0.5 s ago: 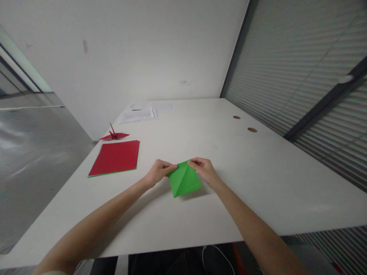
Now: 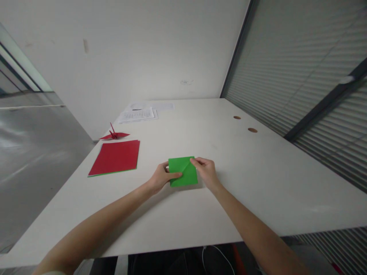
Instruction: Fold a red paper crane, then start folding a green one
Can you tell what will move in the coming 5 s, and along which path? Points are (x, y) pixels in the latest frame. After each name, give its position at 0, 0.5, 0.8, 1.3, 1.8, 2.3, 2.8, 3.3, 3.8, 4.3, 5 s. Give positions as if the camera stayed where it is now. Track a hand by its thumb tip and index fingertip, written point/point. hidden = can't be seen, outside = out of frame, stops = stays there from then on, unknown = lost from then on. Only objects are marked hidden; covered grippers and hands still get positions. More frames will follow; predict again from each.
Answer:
folded green origami paper: (183, 171) (188, 166) (189, 163) (175, 160) (180, 159) (180, 155) (177, 156) (180, 159) (182, 161) (183, 164) (185, 175)
left hand: (183, 174)/(181, 166) (183, 173)/(182, 173) (180, 167)/(178, 171) (167, 153)/(165, 154) (171, 157)/(171, 152) (173, 161)/(168, 162) (178, 166)/(180, 170) (183, 171)/(181, 173) (186, 175)/(185, 182) (185, 173)/(186, 179) (185, 177)/(185, 179)
right hand: (190, 159)/(191, 165) (198, 154)/(198, 161) (201, 152)/(201, 159) (185, 171)/(189, 175) (183, 168)/(187, 175) (183, 166)/(185, 174) (178, 170)/(182, 180) (182, 166)/(186, 173) (181, 167)/(182, 168) (181, 167)/(182, 168) (186, 169)/(185, 170)

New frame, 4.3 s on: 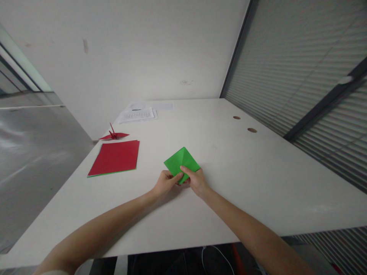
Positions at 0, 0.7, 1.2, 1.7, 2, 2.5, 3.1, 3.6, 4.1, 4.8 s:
folded green origami paper: (182, 164) (185, 175) (186, 178) (183, 179) (186, 174) (190, 168) (186, 164) (182, 180) (184, 195) (187, 178)
left hand: (184, 173)/(185, 180) (184, 177)/(184, 180) (179, 169)/(180, 180) (174, 165)/(173, 177) (181, 172)/(177, 184) (185, 178)/(187, 184) (177, 168)/(176, 176) (176, 166)/(175, 171) (184, 176)/(181, 183) (176, 165)/(177, 171)
right hand: (180, 167)/(182, 168) (185, 169)/(184, 170) (188, 164)/(189, 170) (186, 166)/(187, 170) (190, 161)/(191, 167) (196, 155)/(196, 163) (196, 155)/(195, 160) (185, 168)/(186, 170) (182, 173)/(182, 176) (191, 161)/(192, 165)

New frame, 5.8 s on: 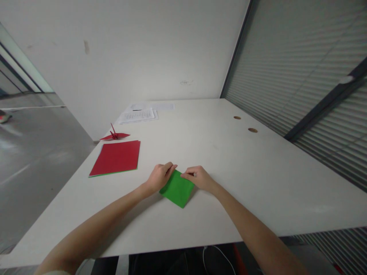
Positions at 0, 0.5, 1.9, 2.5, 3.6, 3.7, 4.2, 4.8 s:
folded green origami paper: (178, 188) (179, 184) (179, 166) (182, 167) (181, 169) (181, 170) (187, 172) (189, 174)
left hand: (176, 167)/(170, 175) (175, 164)/(170, 174) (172, 175)/(177, 174) (177, 176)/(179, 174) (175, 173)/(177, 175) (175, 173)/(177, 175) (185, 193)/(187, 187) (184, 195)/(189, 191)
right hand: (180, 175)/(185, 182) (181, 172)/(186, 179) (189, 172)/(184, 173) (187, 176)/(183, 176) (185, 174)/(181, 171) (185, 174)/(182, 173) (194, 168)/(192, 169) (192, 167)/(194, 172)

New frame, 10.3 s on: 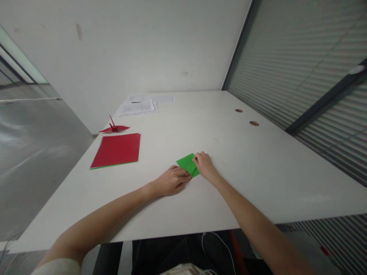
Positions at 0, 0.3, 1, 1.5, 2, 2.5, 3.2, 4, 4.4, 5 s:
left hand: (185, 183)/(193, 181) (182, 178)/(194, 174) (185, 181)/(193, 180) (187, 182)/(194, 181) (181, 182)/(194, 177) (181, 183)/(193, 179) (186, 183)/(191, 183) (187, 184)/(196, 179) stops

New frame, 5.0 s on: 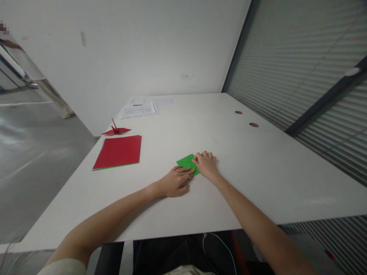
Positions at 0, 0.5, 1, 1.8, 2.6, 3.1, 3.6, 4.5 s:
left hand: (188, 187)/(195, 180) (189, 187)/(193, 180) (188, 187)/(193, 179) (189, 182)/(188, 171) (185, 176)/(186, 175) (184, 177)/(186, 176) (185, 178)/(192, 170) (185, 175)/(189, 166)
right hand: (193, 160)/(196, 160) (192, 163)/(195, 160) (194, 157)/(198, 159) (191, 163)/(190, 166) (193, 163)/(192, 159) (190, 162)/(191, 160) (190, 162)/(191, 160) (190, 161)/(186, 162)

